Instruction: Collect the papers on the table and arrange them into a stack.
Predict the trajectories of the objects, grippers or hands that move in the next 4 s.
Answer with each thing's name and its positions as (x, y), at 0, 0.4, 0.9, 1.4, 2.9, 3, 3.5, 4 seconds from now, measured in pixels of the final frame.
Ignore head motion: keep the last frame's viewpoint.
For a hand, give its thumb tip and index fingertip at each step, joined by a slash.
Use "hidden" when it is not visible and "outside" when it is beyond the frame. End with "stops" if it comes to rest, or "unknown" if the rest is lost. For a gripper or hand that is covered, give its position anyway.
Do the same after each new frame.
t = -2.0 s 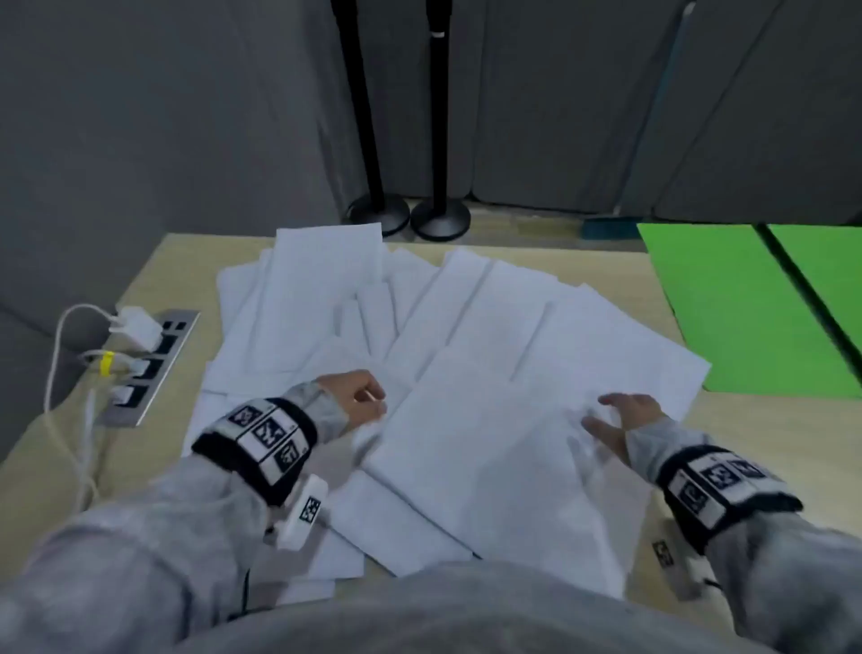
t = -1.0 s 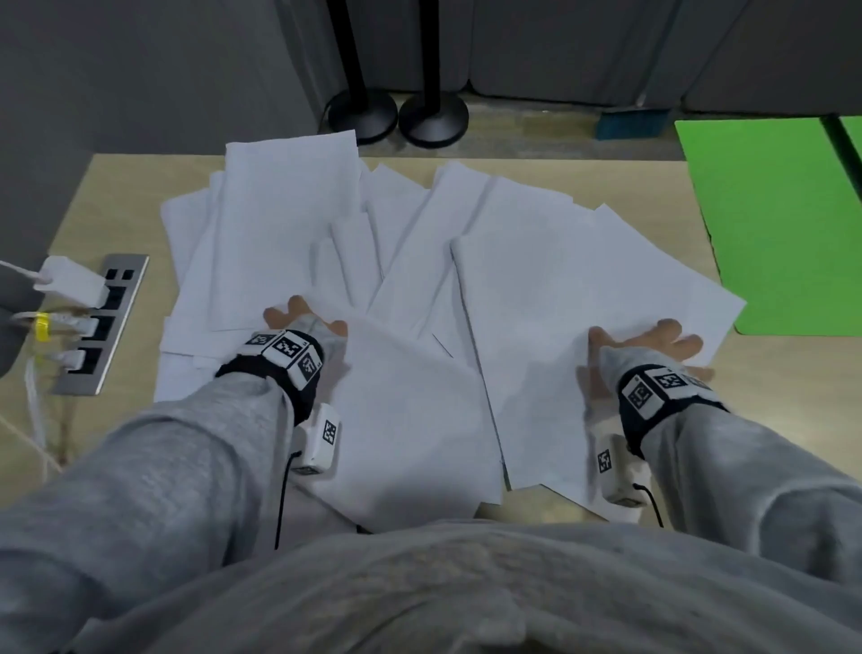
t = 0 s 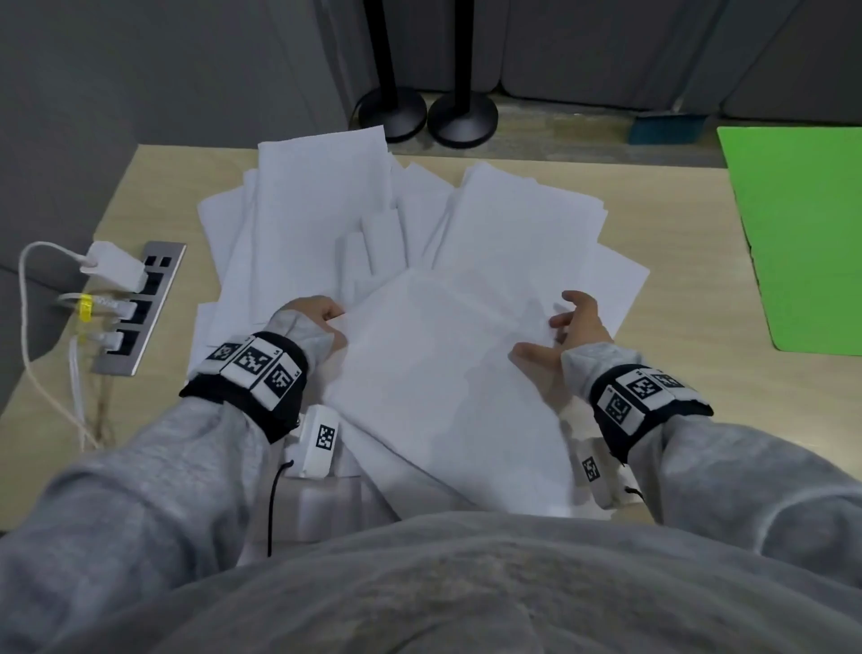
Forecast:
stack of white paper sheets: (438, 344) (452, 338) (460, 335) (477, 319) (504, 200) (515, 117) (476, 77) (449, 187)
left hand: (336, 338)/(343, 328) (388, 284)/(382, 261) (396, 341)/(363, 324) (372, 324)/(353, 307) (397, 287)/(359, 274) (391, 249)/(342, 242) (337, 224)/(285, 209) (307, 225)/(256, 175)
right hand: (517, 347)/(566, 298) (538, 343)/(559, 335) (534, 350)/(568, 327) (603, 298)/(619, 294) (595, 251)/(615, 216) (616, 216)/(653, 178) (608, 186)/(636, 148) (572, 199)/(710, 105)

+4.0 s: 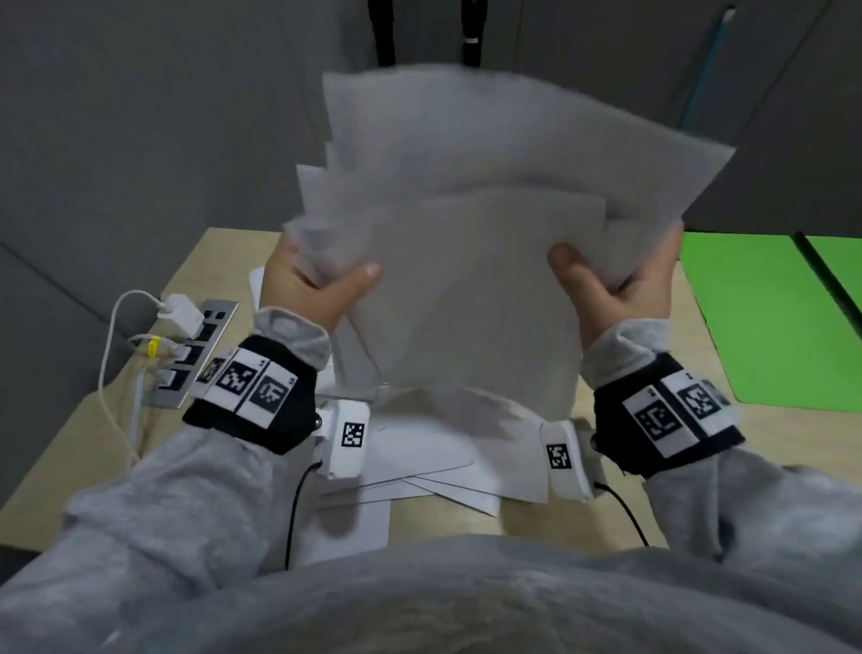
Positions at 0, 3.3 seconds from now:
stack of white paper sheets: (478, 243) (452, 353)
left hand: (378, 268)/(353, 234) (322, 359)/(305, 340)
right hand: (553, 252)/(627, 203) (551, 344)/(560, 343)

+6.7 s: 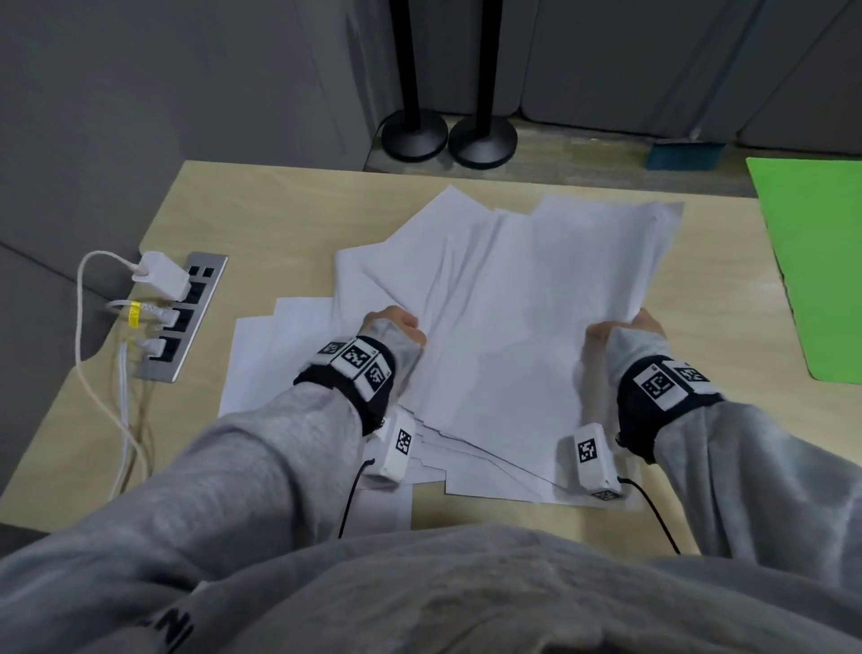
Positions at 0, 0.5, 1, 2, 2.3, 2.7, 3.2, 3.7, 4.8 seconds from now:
stack of white paper sheets: (505, 344) (508, 343) (484, 331) (466, 373) (474, 344) (457, 380) (466, 371) (463, 383) (438, 355)
left hand: (423, 336)/(417, 326) (399, 348)/(396, 352) (402, 319)/(376, 329) (371, 323)/(382, 316) (311, 400)/(286, 359) (309, 359)/(281, 348) (332, 409)/(319, 406) (326, 361)/(321, 357) (312, 336)/(316, 337)

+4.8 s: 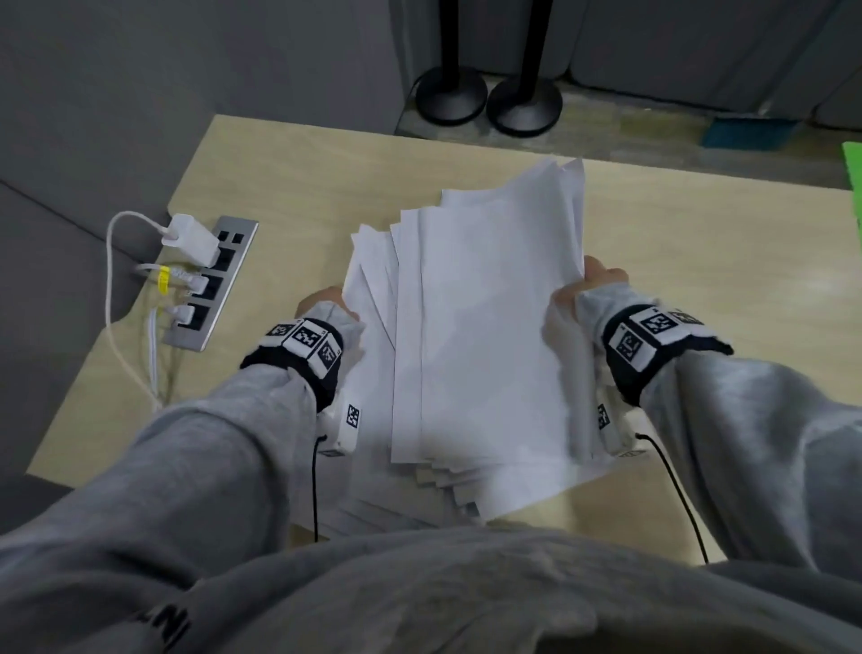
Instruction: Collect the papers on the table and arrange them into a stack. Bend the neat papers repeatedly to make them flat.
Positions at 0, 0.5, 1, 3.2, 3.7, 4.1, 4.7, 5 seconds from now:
stack of white paper sheets: (474, 344) (478, 334) (470, 366) (479, 392) (502, 279) (561, 97) (539, 189) (538, 141)
left hand: (344, 314)/(347, 315) (354, 321)/(333, 320) (403, 316)/(365, 329) (415, 370)/(373, 340) (422, 310)/(397, 282) (411, 170)/(376, 176) (377, 185)/(338, 177) (357, 107)/(309, 110)
right hand: (551, 296)/(565, 266) (538, 322)/(552, 293) (544, 359)/(556, 339) (584, 399)/(563, 386) (562, 344)/(597, 322) (674, 157)/(694, 149) (680, 176)/(756, 119) (684, 148)/(766, 76)

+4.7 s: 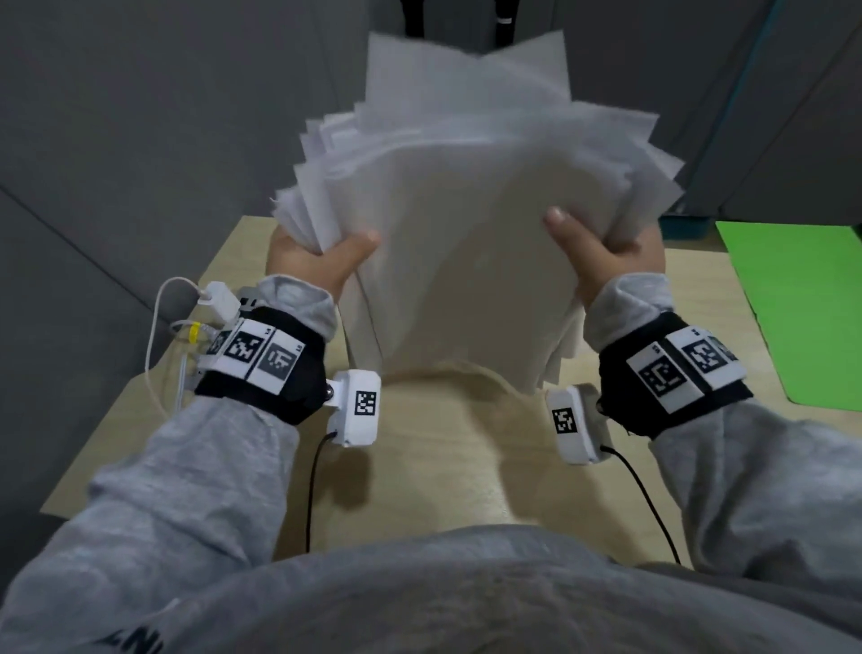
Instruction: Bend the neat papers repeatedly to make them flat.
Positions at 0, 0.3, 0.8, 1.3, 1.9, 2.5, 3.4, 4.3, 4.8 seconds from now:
stack of white paper sheets: (471, 227) (467, 200) (464, 244) (456, 252) (457, 236) (447, 270) (448, 267) (446, 271) (438, 287)
left hand: (377, 229)/(353, 224) (367, 184)/(337, 190) (399, 264)/(367, 228) (400, 253)/(370, 236) (377, 205)/(346, 178) (330, 216)/(322, 205) (390, 271)/(363, 243) (351, 201)/(359, 162) (348, 209)/(333, 208)
right hand: (546, 215)/(579, 185) (542, 199)/(573, 165) (524, 246)/(565, 204) (518, 231)/(548, 194) (550, 179)/(612, 126) (551, 167)/(561, 172) (509, 234)/(542, 205) (541, 191)/(526, 140) (536, 187)/(521, 173)

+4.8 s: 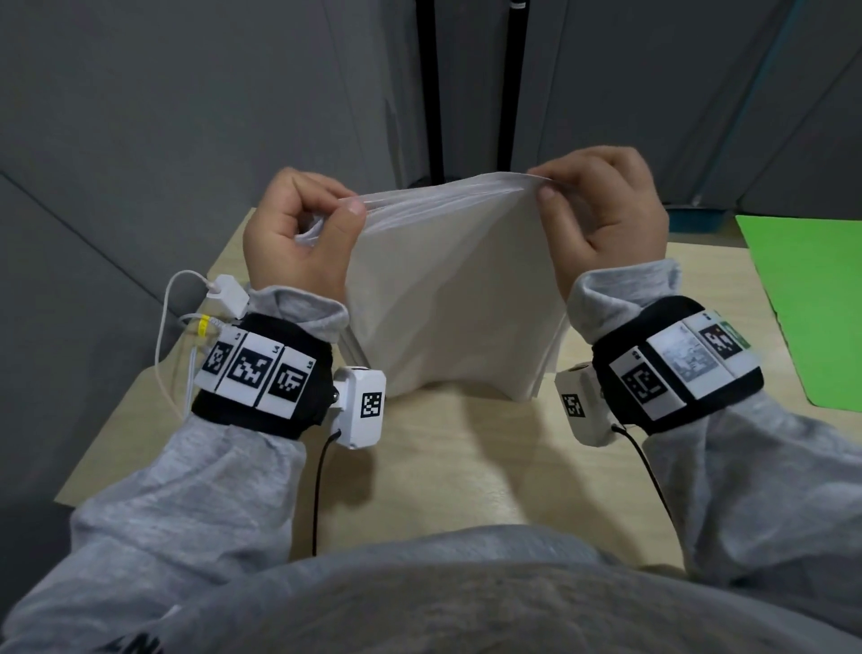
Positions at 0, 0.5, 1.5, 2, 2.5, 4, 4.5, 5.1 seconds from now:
stack of white paper sheets: (451, 286) (456, 259) (465, 275) (470, 268) (471, 263) (452, 311) (447, 287) (472, 312)
left hand: (359, 204)/(344, 204) (394, 263)/(368, 259) (407, 267)/(381, 240) (423, 280)/(400, 270) (409, 256)/(386, 260) (414, 255)/(431, 256) (342, 284)/(314, 268) (376, 328)/(351, 316)
right hand: (555, 182)/(539, 168) (513, 230)/(518, 242) (534, 228)/(576, 188) (528, 252)/(542, 221) (544, 225)/(549, 205) (520, 261)/(510, 210) (557, 273)/(561, 260) (564, 326)/(574, 312)

